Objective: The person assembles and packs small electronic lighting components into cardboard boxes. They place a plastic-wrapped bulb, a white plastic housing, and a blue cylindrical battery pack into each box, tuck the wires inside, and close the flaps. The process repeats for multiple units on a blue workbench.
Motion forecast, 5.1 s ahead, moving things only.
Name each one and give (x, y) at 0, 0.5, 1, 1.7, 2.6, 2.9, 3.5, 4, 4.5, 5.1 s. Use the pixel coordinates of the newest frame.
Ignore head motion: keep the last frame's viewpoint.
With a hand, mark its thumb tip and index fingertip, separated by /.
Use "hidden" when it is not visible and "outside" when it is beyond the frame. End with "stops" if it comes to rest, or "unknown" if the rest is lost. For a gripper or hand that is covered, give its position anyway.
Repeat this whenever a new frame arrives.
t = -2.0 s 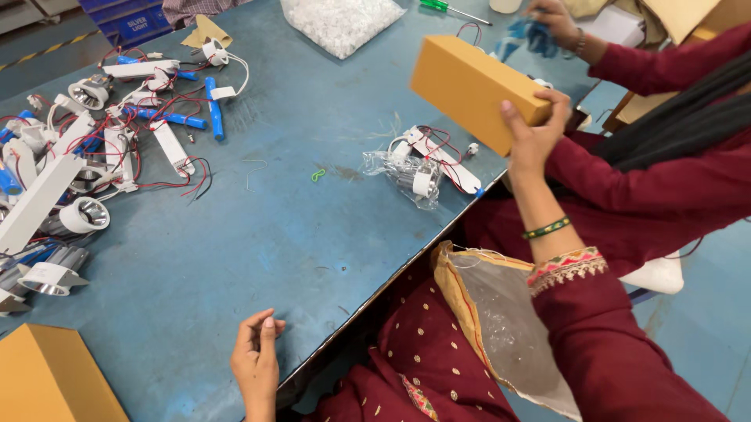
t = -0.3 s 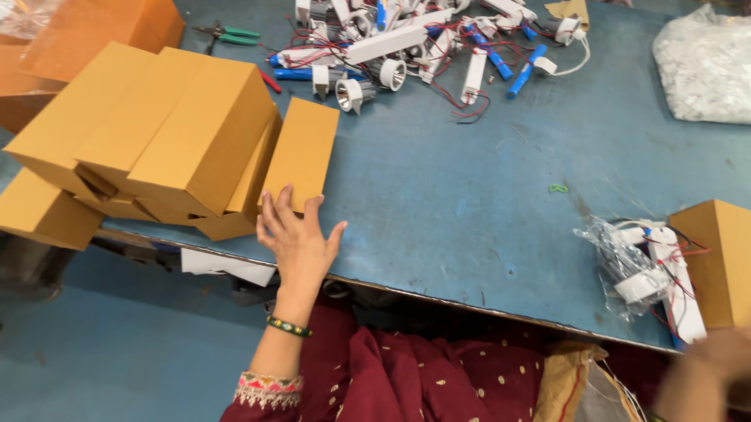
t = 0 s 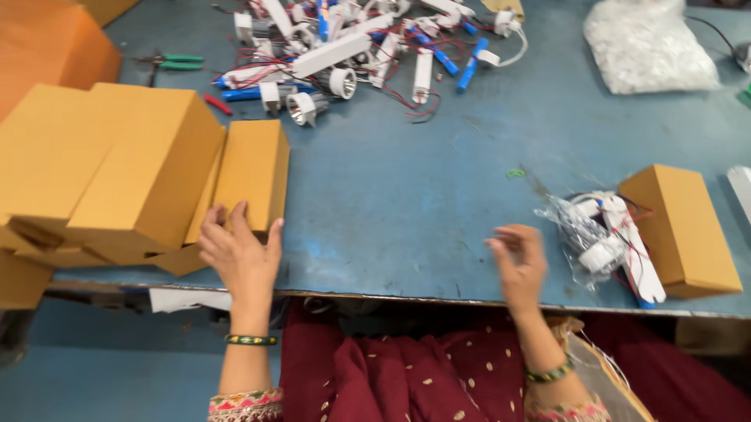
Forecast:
brown cardboard box with flaps: (252, 176) (305, 192) (457, 244) (491, 254) (483, 257) (490, 255) (477, 243) (490, 227) (477, 237) (479, 244)
left hand: (281, 221)/(244, 203) (308, 234)/(280, 211) (381, 267)/(392, 244) (456, 296)/(460, 229) (460, 296)/(450, 239) (475, 296)/(463, 231) (466, 291)/(436, 229) (488, 277)/(462, 217) (479, 225)/(469, 177) (427, 216)/(445, 189)
right hand: (498, 244)/(505, 234) (456, 247)/(458, 237) (495, 250)/(566, 210) (498, 300)/(525, 228) (464, 292)/(477, 211) (478, 290)/(499, 212) (606, 224)/(586, 189) (562, 249)/(592, 210) (473, 272)/(505, 228) (483, 279)/(498, 228)

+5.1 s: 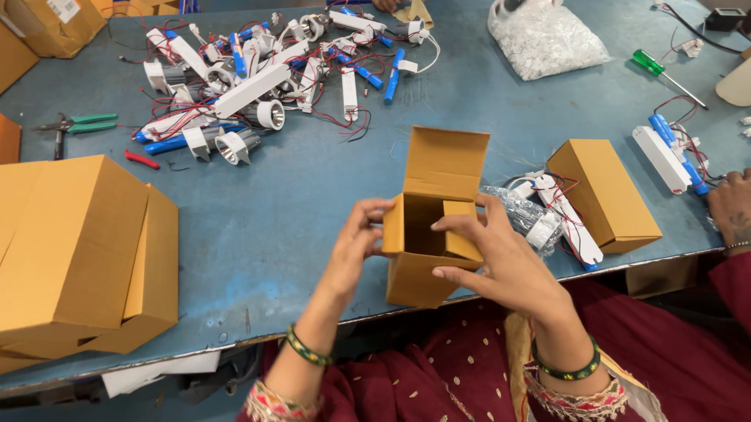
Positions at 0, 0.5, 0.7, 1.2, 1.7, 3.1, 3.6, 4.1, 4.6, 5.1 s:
brown cardboard box with flaps: (431, 244) (401, 253) (377, 249) (371, 234) stops
wrapped bulb wired to white housing and blue battery: (546, 219) (546, 219) (546, 219) (546, 219) (550, 215) (513, 238) (556, 250) (618, 242) (552, 205) (459, 235)
left hand: (377, 229)/(389, 198) (406, 299)/(346, 239) (388, 297)/(324, 250) (376, 279)/(317, 226) (412, 370)/(403, 336) (460, 244)/(462, 246) (494, 280)/(492, 262) (425, 186)/(475, 144) (345, 196)/(348, 161) (318, 220)/(334, 206)
right hand: (442, 276)/(444, 225) (428, 281)/(463, 215) (400, 284)/(417, 230) (522, 216)/(534, 199) (496, 237)/(512, 219) (531, 226)/(553, 210) (558, 212)/(541, 201) (547, 218)/(544, 193) (512, 228)/(579, 193) (442, 230)/(454, 207)

